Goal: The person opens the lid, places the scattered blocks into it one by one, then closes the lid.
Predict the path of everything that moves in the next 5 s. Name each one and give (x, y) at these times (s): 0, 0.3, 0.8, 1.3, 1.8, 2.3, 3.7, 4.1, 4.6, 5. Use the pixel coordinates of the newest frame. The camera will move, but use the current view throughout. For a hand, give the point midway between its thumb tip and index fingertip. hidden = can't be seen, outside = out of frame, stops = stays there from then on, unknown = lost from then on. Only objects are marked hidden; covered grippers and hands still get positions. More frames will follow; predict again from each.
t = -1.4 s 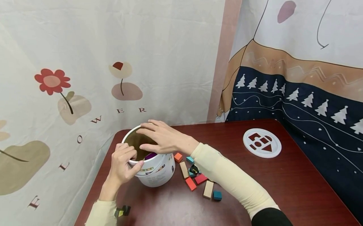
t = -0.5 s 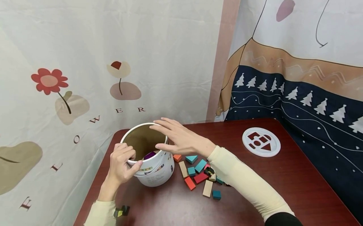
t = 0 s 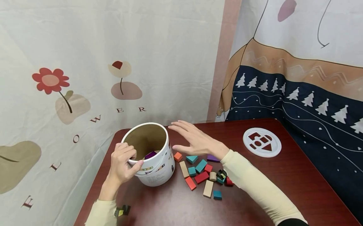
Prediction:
orange cube block: (178, 156) (178, 156) (178, 156) (178, 156) (177, 157) (178, 157) (183, 136) (181, 131) (172, 125) (161, 124)
right hand: (166, 139) (169, 144) (169, 153) (170, 158) (171, 159) (171, 158) (177, 138) (175, 133) (165, 127) (154, 126)

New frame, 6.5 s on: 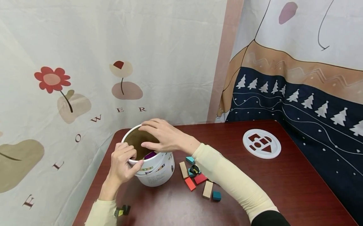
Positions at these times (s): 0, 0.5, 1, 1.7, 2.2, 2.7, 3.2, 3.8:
right hand: (136, 138) (140, 138) (161, 137) (181, 143) (182, 154) (183, 159) (184, 161) (185, 158)

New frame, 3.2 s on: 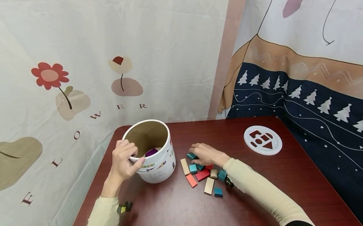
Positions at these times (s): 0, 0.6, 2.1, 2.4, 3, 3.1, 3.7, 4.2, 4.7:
teal triangular block: (192, 156) (193, 155) (174, 123) (163, 124) (148, 131) (147, 131) (152, 151) hidden hidden
right hand: (185, 158) (186, 156) (169, 125) (158, 125) (143, 132) (142, 133) (139, 135) (134, 137) (135, 137)

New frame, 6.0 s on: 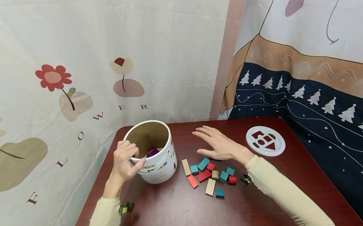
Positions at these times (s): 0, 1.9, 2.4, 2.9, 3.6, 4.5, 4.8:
purple rectangular block: hidden (215, 156) (215, 157) (215, 152) (204, 139) (174, 129) (163, 128)
right hand: (191, 143) (210, 158) (210, 158) (209, 154) (199, 141) (169, 131) (158, 130)

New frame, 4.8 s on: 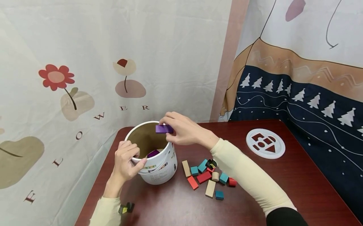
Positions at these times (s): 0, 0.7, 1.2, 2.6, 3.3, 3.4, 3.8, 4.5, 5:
purple rectangular block: (164, 129) (151, 132) (154, 153) hidden hidden hidden hidden hidden hidden
right hand: (159, 130) (145, 133) (141, 134) (147, 138) (175, 143) (178, 145) (182, 159) (185, 173) (187, 175)

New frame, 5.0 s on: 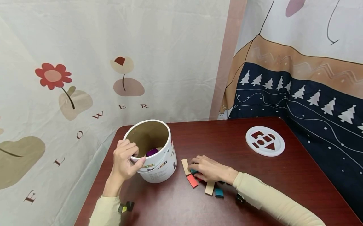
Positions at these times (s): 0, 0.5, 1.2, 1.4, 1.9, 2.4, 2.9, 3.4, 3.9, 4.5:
teal cube block: (193, 171) (194, 170) (193, 158) (191, 151) (182, 137) (167, 132) (151, 132) (155, 152) hidden hidden
right hand: (187, 174) (187, 172) (185, 160) (184, 153) (174, 138) (159, 133) (143, 134) (139, 134) (140, 137) (155, 138)

